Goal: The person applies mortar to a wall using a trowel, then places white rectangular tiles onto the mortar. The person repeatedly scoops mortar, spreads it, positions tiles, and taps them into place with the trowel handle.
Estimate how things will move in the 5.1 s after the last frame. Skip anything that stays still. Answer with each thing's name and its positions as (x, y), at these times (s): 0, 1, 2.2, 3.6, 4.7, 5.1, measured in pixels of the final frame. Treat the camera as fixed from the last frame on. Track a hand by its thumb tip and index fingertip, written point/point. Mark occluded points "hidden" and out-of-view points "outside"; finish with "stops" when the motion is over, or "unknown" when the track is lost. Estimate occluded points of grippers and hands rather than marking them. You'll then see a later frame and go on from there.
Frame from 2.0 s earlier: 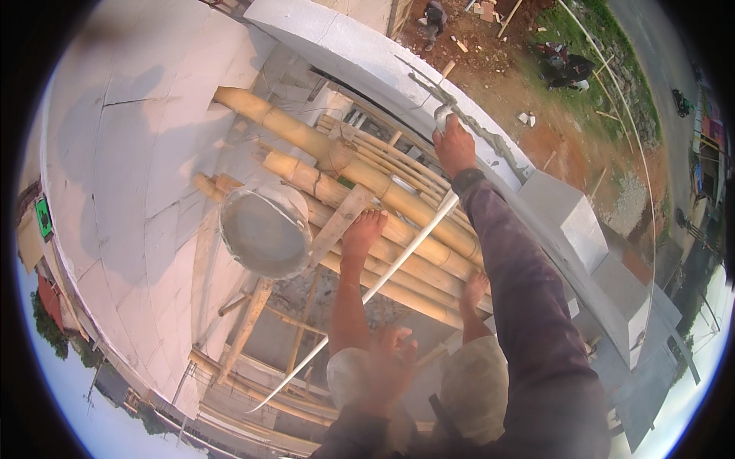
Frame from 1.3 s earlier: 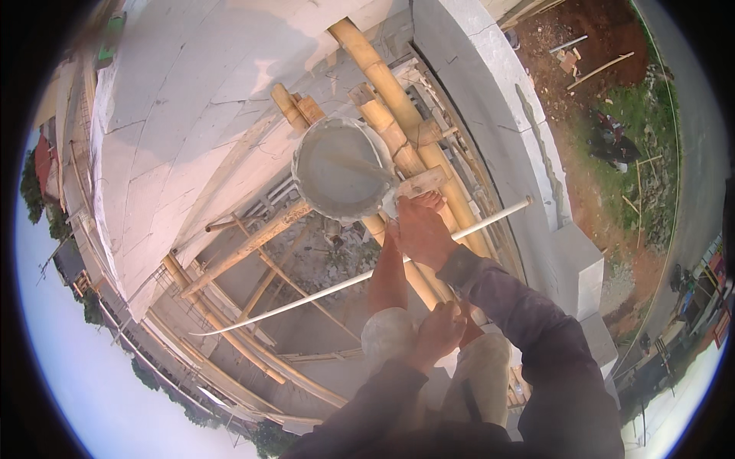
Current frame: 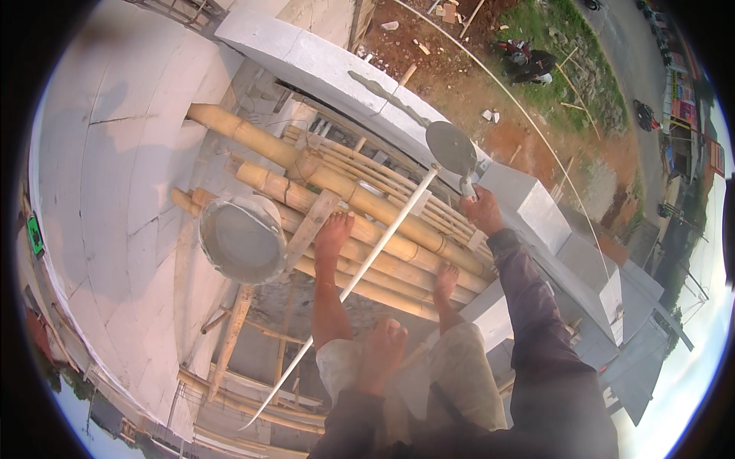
metal trowel with orange handle: (456, 157) (358, 82) (470, 182) (315, 51) (265, 231) (270, 182)
left hand: (404, 332)/(395, 326) (404, 330)/(396, 325) (395, 337)/(387, 331) (406, 323)/(400, 320) (421, 317)/(411, 304) (411, 315)/(405, 316)
right hand: (462, 200)/(465, 195) (361, 113)/(373, 104) (455, 199)/(468, 191) (320, 79)/(331, 72) (280, 262)/(288, 255) (308, 216)/(316, 217)

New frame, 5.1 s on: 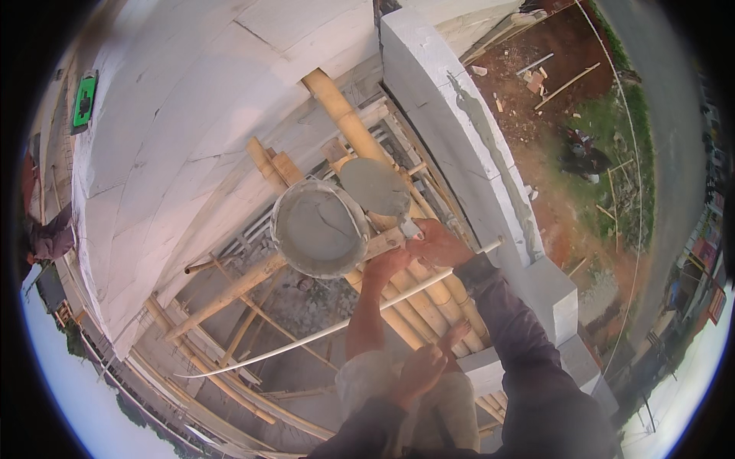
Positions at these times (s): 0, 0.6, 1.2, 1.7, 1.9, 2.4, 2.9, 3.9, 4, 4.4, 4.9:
metal trowel with orange handle: (384, 195) (460, 85) (327, 227) (329, 241) (357, 253) (507, 276) (518, 321) (319, 247) (320, 247) (420, 261) (516, 272)
left hand: (445, 357)/(437, 356) (441, 362)/(433, 359) (452, 361)/(445, 345) (438, 362)/(427, 361) (431, 369)/(421, 365) (411, 364)/(404, 362) (411, 364)/(403, 363) (436, 370)/(428, 366) (433, 366)/(425, 362) (415, 369)/(407, 366) (408, 364)/(401, 363)
right hand: (409, 245)/(411, 247) (450, 125)/(462, 117) (332, 261)/(338, 253) (360, 271)/(364, 260) (383, 285)/(384, 268) (493, 303)/(489, 302) (505, 349)/(502, 349) (344, 279)/(347, 272) (349, 280)/(350, 268) (433, 294)/(437, 284) (505, 291)/(503, 290)

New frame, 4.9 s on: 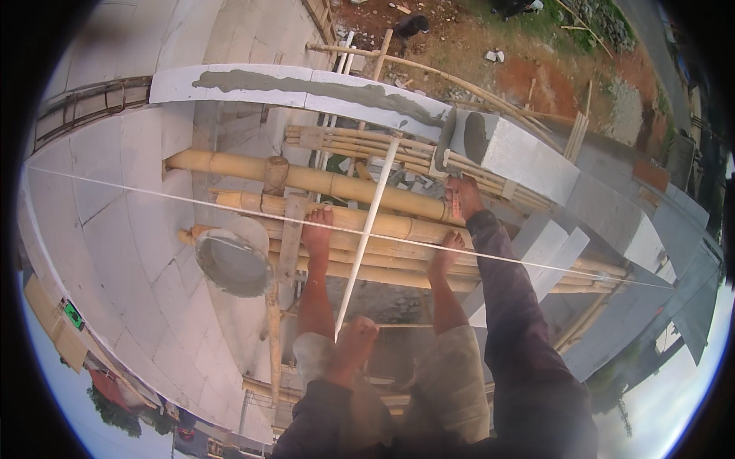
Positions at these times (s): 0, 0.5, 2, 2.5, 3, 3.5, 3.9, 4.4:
metal trowel with orange handle: (444, 151) (495, 178) (465, 166) (522, 169) (235, 300) (245, 273) (254, 281) (267, 284)
left hand: (375, 326)/(373, 327) (378, 324)/(374, 324) (384, 319)/(380, 317) (383, 318)/(379, 317) (396, 320)/(395, 314) (399, 321)/(400, 314) (399, 325)/(399, 318) (397, 333)/(394, 326)
right hand: (447, 181)/(447, 182) (502, 215)/(496, 220) (485, 183)/(481, 193) (553, 186)/(540, 205) (292, 296)/(300, 305) (267, 284)/(275, 280) (286, 292)/(287, 296) (297, 279)/(302, 282)

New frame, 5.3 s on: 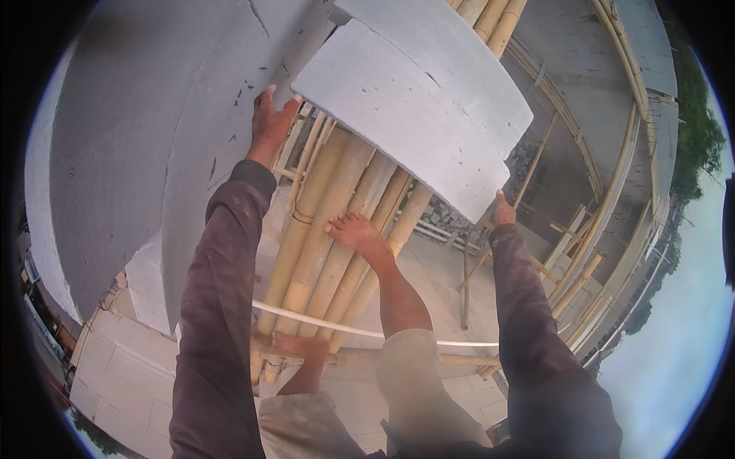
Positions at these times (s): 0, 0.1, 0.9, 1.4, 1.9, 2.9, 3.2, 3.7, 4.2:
white rectangular concrete block: (404, 120) (406, 117) (393, 170) (371, 169) (277, 339) (189, 413) (188, 390) (187, 383) (188, 381)
left hand: (298, 96)/(271, 85) (313, 69)/(293, 62) (327, 97)/(291, 91) (340, 128)/(365, 106) (267, 304)/(254, 279) (196, 416)/(173, 411) (197, 399)/(170, 395) (199, 390)/(171, 388) (198, 387)/(169, 385)
right hand: (497, 190)/(494, 202) (496, 187)/(482, 192) (469, 227)/(478, 228) (453, 245)/(477, 202) (477, 253)/(461, 214) (178, 384)/(155, 391) (174, 357)/(147, 364) (179, 347)/(152, 355) (177, 343)/(149, 351)

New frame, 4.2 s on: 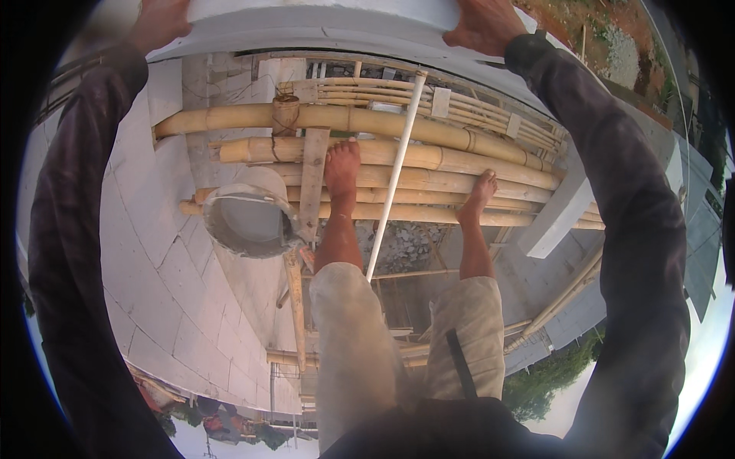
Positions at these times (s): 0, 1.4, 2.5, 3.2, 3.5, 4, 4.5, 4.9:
white rectangular concrete block: (322, 11) (325, 3) (326, 5) (369, 8) (370, 9) (372, 10) (359, 3) (358, 1)
hatchet-like hammer with wooden handle: hidden hidden hidden hidden hidden hidden (699, 200) (683, 194)
left hand: (194, 32)/outside (196, 20)/outside (197, 18)/outside (183, 27)/outside (181, 28)/outside (182, 34)/outside (494, 92)/(519, 32) (491, 71)/(521, 24)
right hand: (454, 32)/outside (466, 35)/outside (466, 37)/outside (518, 80)/(523, 16) (511, 68)/(525, 16) (511, 76)/(527, 20) (585, 230)/(588, 230) (687, 197)/(679, 200)

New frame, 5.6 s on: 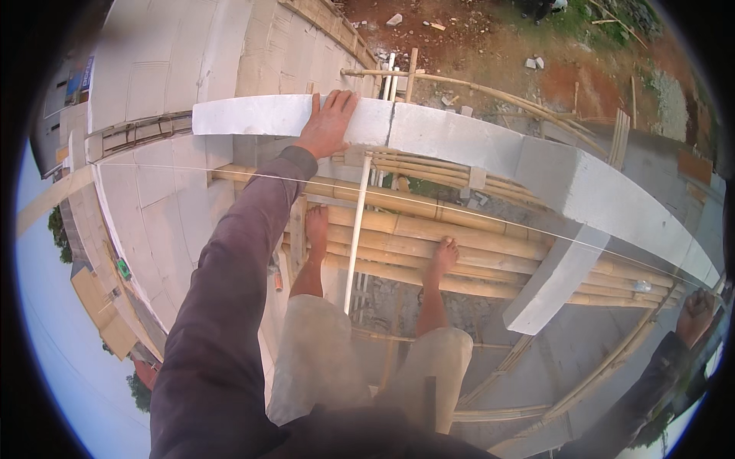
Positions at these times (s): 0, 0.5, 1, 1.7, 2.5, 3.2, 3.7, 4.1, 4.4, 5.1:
white rectangular concrete block: (289, 117) (302, 110) (302, 110) (302, 110) (267, 110) (260, 111) (287, 113) stops
hatchet-like hammer with wooden handle: (706, 296) (464, 282) (421, 153) (359, 140) (254, 90) (261, 89) (330, 138) (386, 242) (528, 321) (640, 144)
left hand: (345, 144)/(356, 94) (332, 143)/(320, 135) (365, 131)/(386, 118) (262, 142)/(281, 138) (282, 107)/(277, 120) (286, 110)/(277, 122) (266, 118)/(268, 122) (258, 140)/(255, 146) (438, 301)/(439, 286) (646, 176)/(657, 167)
right hand: (707, 291)/(705, 294) (457, 307)/(459, 312) (430, 184)/(445, 190) (375, 171)/(393, 170) (261, 105)/(271, 92) (268, 107)/(279, 96) (354, 168)/(366, 158) (367, 273)/(379, 271) (467, 329)/(458, 324) (482, 311)/(480, 304)

